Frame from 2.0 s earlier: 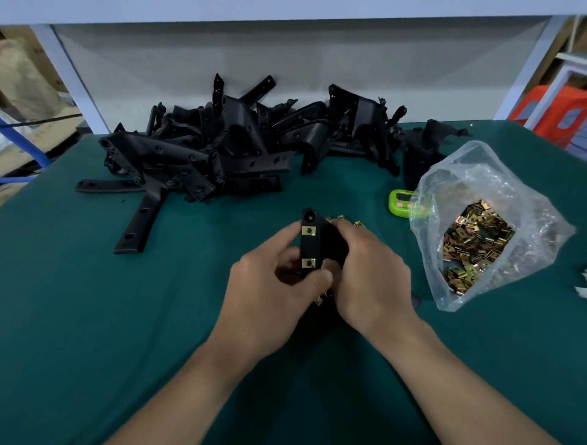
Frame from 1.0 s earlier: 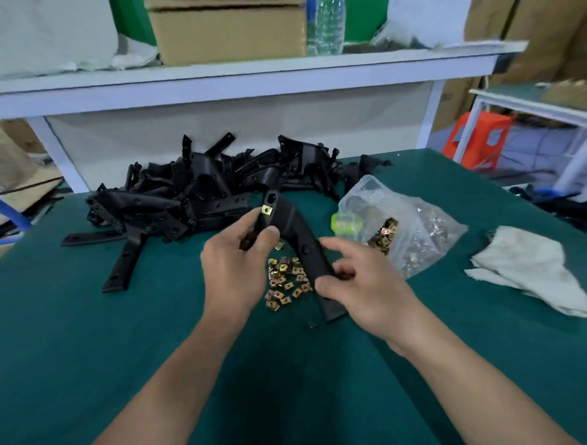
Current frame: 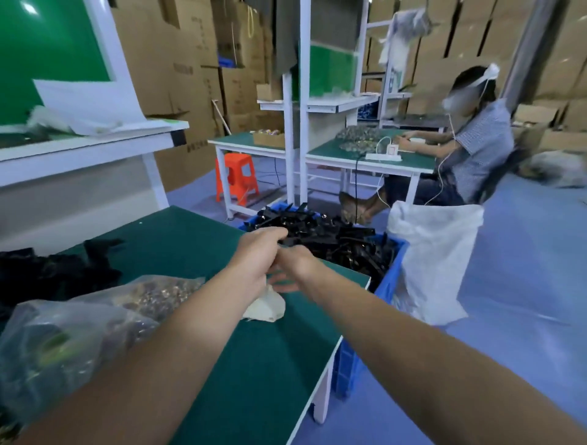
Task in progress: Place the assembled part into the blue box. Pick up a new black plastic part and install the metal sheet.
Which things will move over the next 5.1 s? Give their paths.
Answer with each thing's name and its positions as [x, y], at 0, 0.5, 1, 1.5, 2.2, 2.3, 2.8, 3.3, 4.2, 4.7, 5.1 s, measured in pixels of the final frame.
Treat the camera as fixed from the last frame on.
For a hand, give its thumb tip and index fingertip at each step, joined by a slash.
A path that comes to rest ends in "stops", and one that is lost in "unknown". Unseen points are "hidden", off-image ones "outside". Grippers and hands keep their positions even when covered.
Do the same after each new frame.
left hand: [280, 231]/[284, 233] [25, 297]/[49, 281] outside outside outside outside outside outside outside outside outside
right hand: [267, 253]/[264, 268] [40, 318]/[6, 330] outside outside outside outside outside outside outside outside outside

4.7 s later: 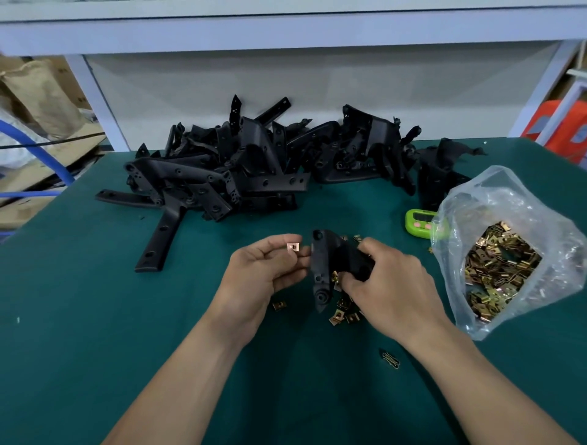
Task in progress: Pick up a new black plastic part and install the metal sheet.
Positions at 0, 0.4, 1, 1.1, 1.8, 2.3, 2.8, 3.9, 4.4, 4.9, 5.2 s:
black plastic bracket: [339, 257] [339, 255] [337, 260] [336, 261] [338, 267] [335, 273] [336, 273] [336, 278] [340, 262] stops
brass metal clip: [293, 247] [307, 252] [304, 249] [304, 250] [308, 262] [305, 269] [307, 269] [308, 272] [315, 252] stops
brass metal clip: [279, 306] [279, 306] [279, 306] [279, 306] [279, 306] [279, 306] [279, 306] [279, 306] [279, 306] [287, 291] [292, 281]
left hand: [293, 255]/[299, 242] [302, 253]/[318, 260] [297, 248]/[310, 257] [297, 247]/[310, 257] [307, 264]/[312, 277] [302, 272]/[303, 286] [301, 271]/[305, 285] [305, 273]/[303, 291] [286, 233]/[301, 248] [284, 310]/[288, 300] [286, 270]/[294, 283]
right hand: [342, 272]/[358, 267] [337, 273]/[352, 266] [338, 277]/[347, 270] [338, 278]/[347, 270] [339, 284]/[354, 277] [335, 289]/[349, 280] [332, 292]/[337, 280] [335, 295]/[343, 281] [339, 278]/[348, 271] stops

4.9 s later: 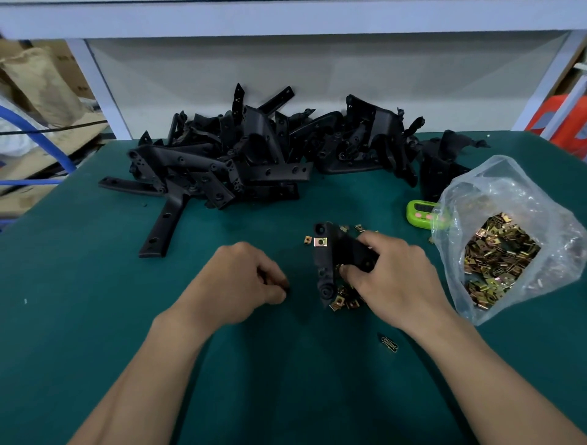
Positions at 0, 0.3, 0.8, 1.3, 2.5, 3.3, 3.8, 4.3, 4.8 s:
black plastic bracket: [342, 250] [343, 249] [343, 248] [344, 248] [350, 239] [347, 246] [345, 249] [347, 247] [344, 252]
brass metal clip: [320, 242] [321, 241] [321, 240] [323, 238] [330, 227] [326, 232] [325, 232] [327, 228] [323, 238]
brass metal clip: [289, 276] [294, 266] [304, 249] [310, 254] [318, 258] stops
left hand: [286, 296]/[290, 286] [288, 257]/[296, 270] [304, 256]/[308, 243] [308, 257]/[311, 248] [310, 245]/[318, 262] [312, 245]/[326, 266] [318, 247]/[326, 272] [316, 248]/[334, 256] [323, 266]/[335, 253]
right hand: [343, 266]/[354, 256] [343, 265]/[354, 257] [343, 264]/[354, 256] [344, 263]/[354, 254] [344, 258]/[356, 255] [343, 262]/[354, 260] [332, 269]/[343, 264] [337, 264]/[349, 263] [338, 268]/[353, 265]

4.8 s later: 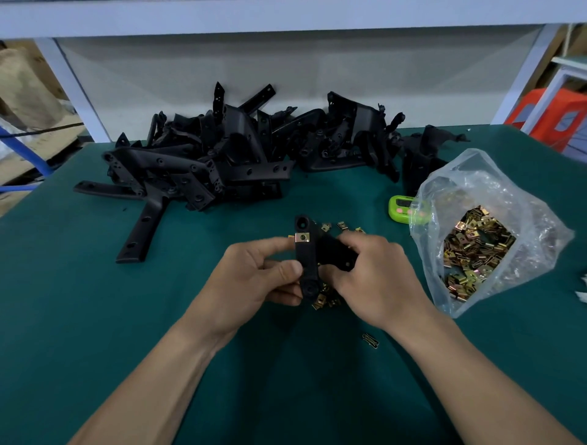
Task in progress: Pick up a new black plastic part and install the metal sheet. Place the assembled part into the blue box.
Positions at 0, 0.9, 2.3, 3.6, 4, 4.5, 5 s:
black plastic bracket: [324, 250] [323, 238] outside hidden hidden hidden hidden
black plastic bracket: [249, 172] [249, 172] [249, 172] [249, 172] [247, 161] [298, 213] [295, 257]
left hand: [302, 265]/[315, 252] [312, 254]/[305, 275] outside [250, 251]/[255, 244] [248, 258]/[249, 250] [237, 280]/[255, 268] [248, 259]/[255, 254]
right hand: [320, 267]/[334, 263] [317, 254]/[335, 249] outside [260, 178]/[260, 148] [272, 173]/[264, 152] [337, 235]/[336, 220] [298, 269]/[307, 231]

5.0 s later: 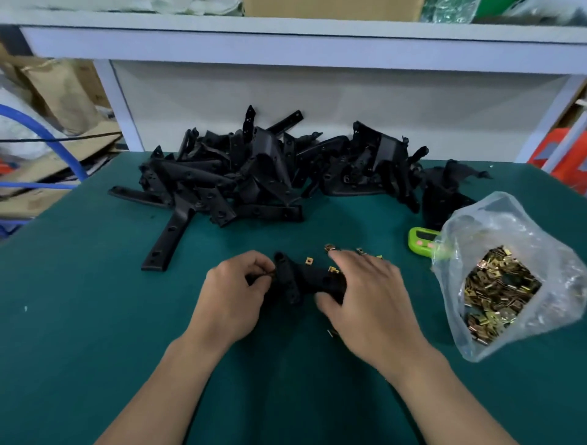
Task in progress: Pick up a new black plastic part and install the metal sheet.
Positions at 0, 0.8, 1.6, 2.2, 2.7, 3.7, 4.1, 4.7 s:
black plastic bracket: [310, 279] [329, 265] [353, 268] [344, 266] [345, 267] [347, 272] [349, 275] [349, 277]
brass metal clip: hidden hidden hidden hidden [314, 266] [325, 266] [328, 267] [326, 275]
left hand: [267, 277]/[276, 274] [279, 284]/[282, 275] [316, 286]/[330, 266] [308, 267]/[316, 270] [321, 271]/[312, 266] [328, 267]/[336, 269] [323, 270]/[324, 277] [324, 272]/[325, 280]
right hand: [317, 293]/[328, 256] [326, 277]/[344, 275] [358, 280]/[355, 266] [363, 289]/[351, 268] [356, 290]/[352, 279] [371, 291]/[363, 277] [373, 292]/[365, 277] [383, 285]/[360, 268]

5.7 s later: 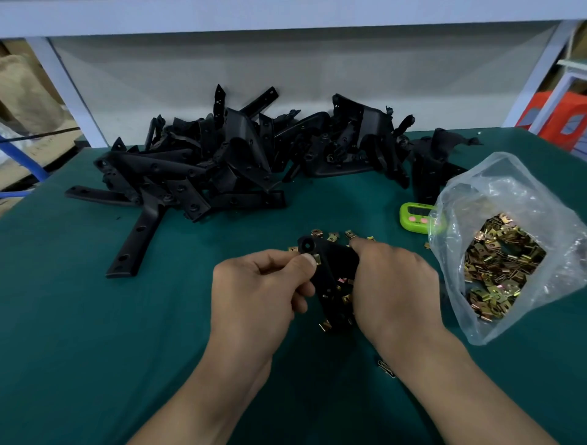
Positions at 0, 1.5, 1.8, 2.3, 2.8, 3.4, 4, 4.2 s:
black plastic bracket: [332, 266] [332, 246] [330, 247] [327, 251] stops
brass metal clip: [316, 260] [330, 219] [326, 221] [321, 230] [319, 232] stops
left hand: [308, 257]/[313, 268] [300, 278]/[305, 291] [298, 260]/[312, 263] [302, 257]/[311, 255] [302, 267]/[301, 255] [294, 283]/[297, 254] [299, 260]/[305, 267] [300, 259]/[307, 268]
right hand: [372, 269]/[352, 261] [351, 237]/[362, 280] [347, 237]/[356, 277] [347, 240]/[355, 272] [344, 242]/[349, 266] [346, 237]/[356, 267] stops

